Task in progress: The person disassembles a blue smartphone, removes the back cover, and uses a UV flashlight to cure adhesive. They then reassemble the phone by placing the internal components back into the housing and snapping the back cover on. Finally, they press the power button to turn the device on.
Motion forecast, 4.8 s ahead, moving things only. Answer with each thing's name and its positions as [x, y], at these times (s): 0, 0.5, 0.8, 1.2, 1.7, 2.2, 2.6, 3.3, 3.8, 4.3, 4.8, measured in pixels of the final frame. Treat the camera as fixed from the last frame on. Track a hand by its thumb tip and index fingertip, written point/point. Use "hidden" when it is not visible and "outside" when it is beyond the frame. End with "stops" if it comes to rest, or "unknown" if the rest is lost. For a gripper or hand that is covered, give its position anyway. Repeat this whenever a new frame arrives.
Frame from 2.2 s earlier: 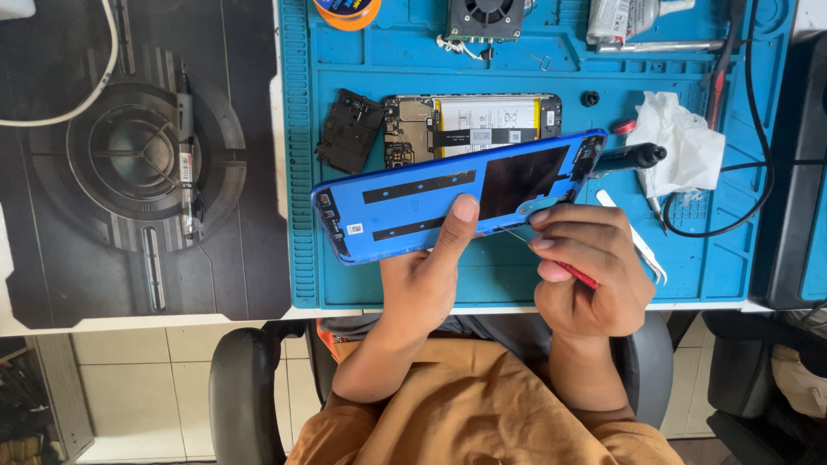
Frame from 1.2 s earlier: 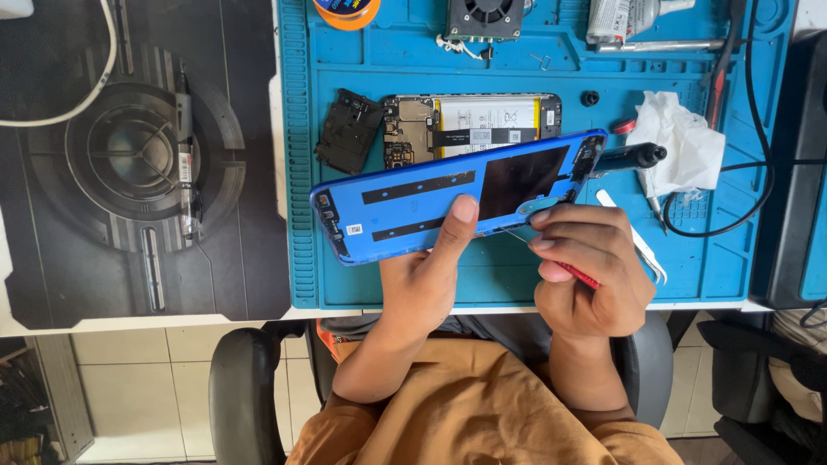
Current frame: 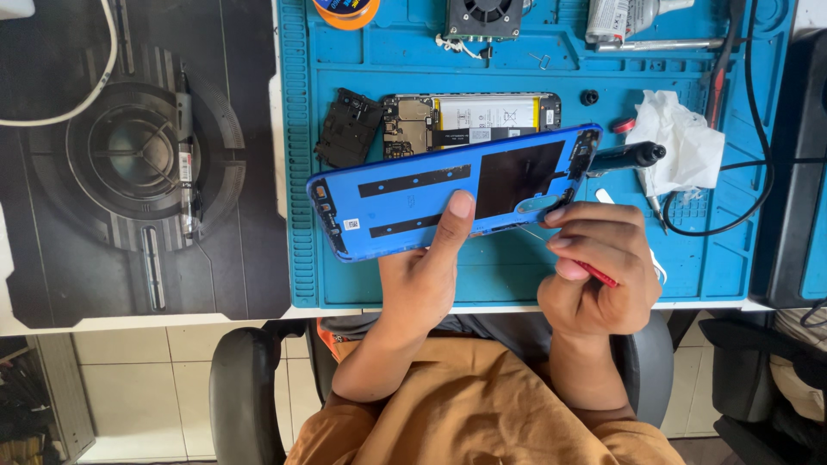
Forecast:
red-handled needle tool: [585, 267] [581, 268] [582, 267] [582, 267] [579, 267] [583, 266] [579, 265] [583, 265] [596, 269] [586, 268] [571, 278]
right hand: [558, 250]/[569, 236] [549, 251]/[565, 237] [549, 250]/[565, 237] [546, 249]/[563, 237] [544, 249]/[561, 237] [552, 253]/[567, 238] [543, 248]/[560, 236] [551, 249]/[566, 235] [564, 255]/[577, 238] [556, 256]/[569, 237] [531, 272]/[551, 246]

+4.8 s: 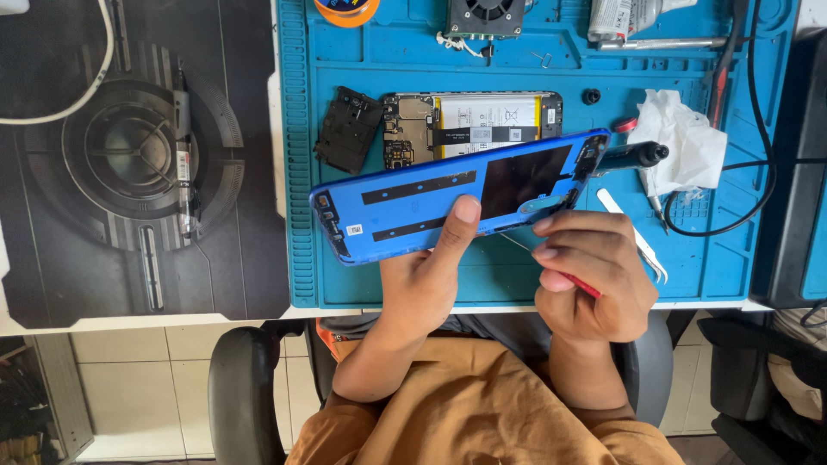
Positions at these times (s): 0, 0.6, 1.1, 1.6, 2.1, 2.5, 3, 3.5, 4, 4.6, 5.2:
red-handled needle tool: [572, 279] [570, 271] [568, 271] [575, 273] [590, 271] [583, 268] [585, 268] [585, 267] [588, 268] [590, 269] [583, 268]
left hand: [466, 209]/[467, 209] [468, 207]/[469, 206] [466, 206]/[469, 203] [465, 206]/[467, 206] [461, 207]/[461, 200] [460, 208]/[459, 197] [460, 208]/[462, 200] [462, 207]/[461, 201] [462, 206]/[461, 200] [457, 203]/[452, 191] [455, 203]/[449, 187]
right hand: [532, 273]/[552, 246] [527, 258]/[550, 243] [526, 255]/[550, 241] [538, 261]/[558, 241] [557, 255]/[572, 240] [549, 251]/[565, 237] [554, 249]/[569, 236] [556, 246]/[569, 237] [556, 249]/[571, 236] [560, 256]/[572, 237] [550, 250]/[563, 238]

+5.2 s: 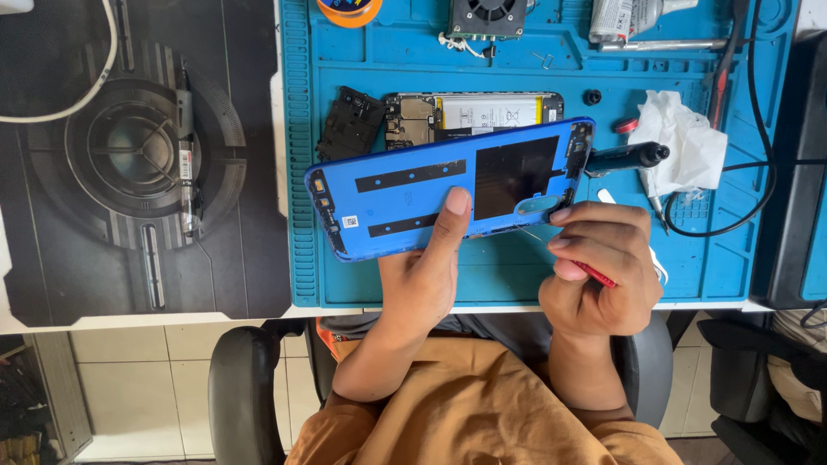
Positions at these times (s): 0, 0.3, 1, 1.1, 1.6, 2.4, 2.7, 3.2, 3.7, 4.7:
blue phone back cover: [448, 189] [448, 188] [448, 190] [448, 190] [450, 190] [450, 188] [449, 187] [425, 178] [419, 196] [386, 218]
red-handled needle tool: [585, 269] [585, 269] [584, 267] [584, 267] [588, 267] [600, 271] [625, 280] [624, 245] [510, 224] [508, 186]
left hand: [457, 203]/[451, 187] [457, 203]/[452, 191] [458, 205]/[454, 191] [457, 204]/[454, 191] [458, 203]/[455, 192] [459, 203]/[453, 190] [458, 203]/[451, 186] [437, 198]/[412, 159] [434, 213]/[414, 180] [402, 231]/[373, 186]
right hand: [553, 250]/[565, 238] [552, 250]/[565, 238] [549, 251]/[564, 238] [549, 250]/[564, 237] [557, 249]/[568, 237] [568, 263]/[579, 240] [598, 275]/[606, 247] [624, 266]/[641, 241] [523, 261]/[525, 257] [774, 259]/[805, 255]

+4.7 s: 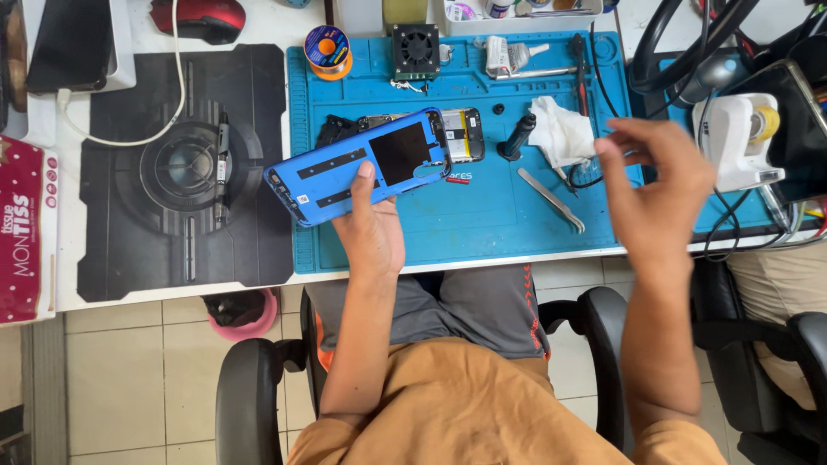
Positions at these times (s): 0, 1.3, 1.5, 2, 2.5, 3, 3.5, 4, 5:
blue phone back cover: [358, 165] [511, 176] [520, 177] [532, 171] [528, 169] [537, 173] stops
silver UV flashlight: [711, 76] [762, 142] [678, 197] [610, 215] [616, 224] [606, 233] [604, 232] [597, 229] [589, 223]
left hand: [368, 170]/[349, 147] [524, 174]/[517, 157] [535, 173]/[529, 155] [545, 167]/[540, 154] [542, 164]/[532, 153] [546, 163]/[540, 152] [549, 167]/[542, 155] stops
right hand: [601, 141]/[610, 129] [748, 150]/outside [687, 192]/[777, 162] [631, 192]/[691, 153] [620, 203]/[685, 166] [606, 217]/[684, 177] [605, 214]/[680, 174] [597, 210]/[673, 170] [585, 202]/[659, 167]

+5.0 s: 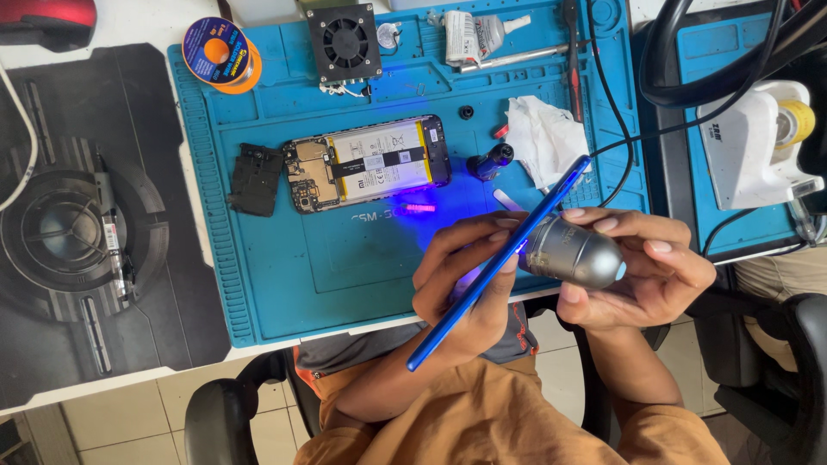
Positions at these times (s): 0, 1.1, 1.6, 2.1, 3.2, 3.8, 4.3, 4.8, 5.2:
silver UV flashlight: [572, 253] [593, 250] stops
right hand: [562, 286]/[657, 243] [585, 285]/[678, 235] [589, 285]/[681, 237] [590, 283]/[683, 239] [584, 288]/[671, 246] [586, 286]/[671, 249] stops

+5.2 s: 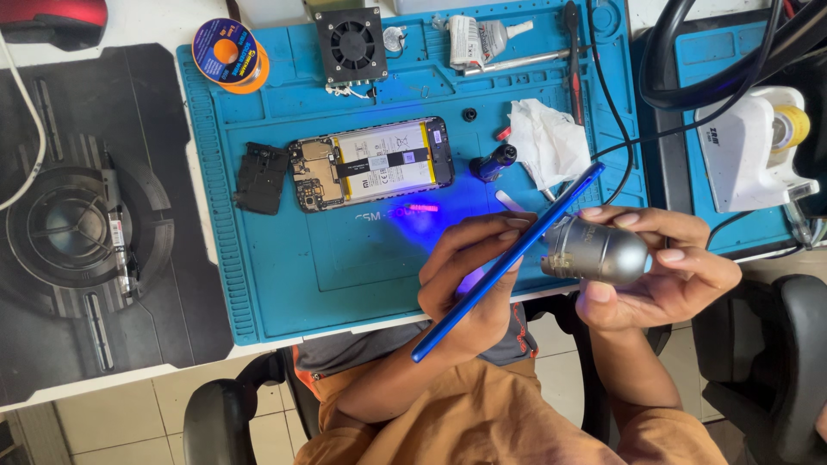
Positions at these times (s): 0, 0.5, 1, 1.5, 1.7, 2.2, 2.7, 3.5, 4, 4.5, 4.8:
blue phone back cover: [508, 262] [506, 263] [513, 264] [480, 234] [480, 232] [481, 233] [489, 237] [491, 239] [479, 242] stops
silver UV flashlight: [596, 252] [597, 253] [642, 261] [648, 264] [643, 264] [623, 255] [623, 250] [620, 260] [619, 291] [621, 309] [620, 319]
left hand: [523, 249]/[512, 235] [520, 249]/[510, 237] [525, 255]/[516, 239] [498, 237]/[489, 208] [495, 237]/[482, 210] [500, 235]/[488, 204] [504, 236]/[498, 208] [508, 241]/[502, 213] [498, 245]/[495, 235] [498, 252]/[495, 242] [498, 252]/[495, 237]
right hand: [590, 283]/[671, 253] [588, 290]/[675, 258] [635, 287]/[712, 263] [643, 295]/[730, 266] [631, 298]/[725, 267] [621, 293]/[718, 266] [624, 283]/[714, 266] [618, 297]/[711, 280] [618, 335]/[711, 313] [619, 354]/[703, 327] [613, 365]/[696, 333]

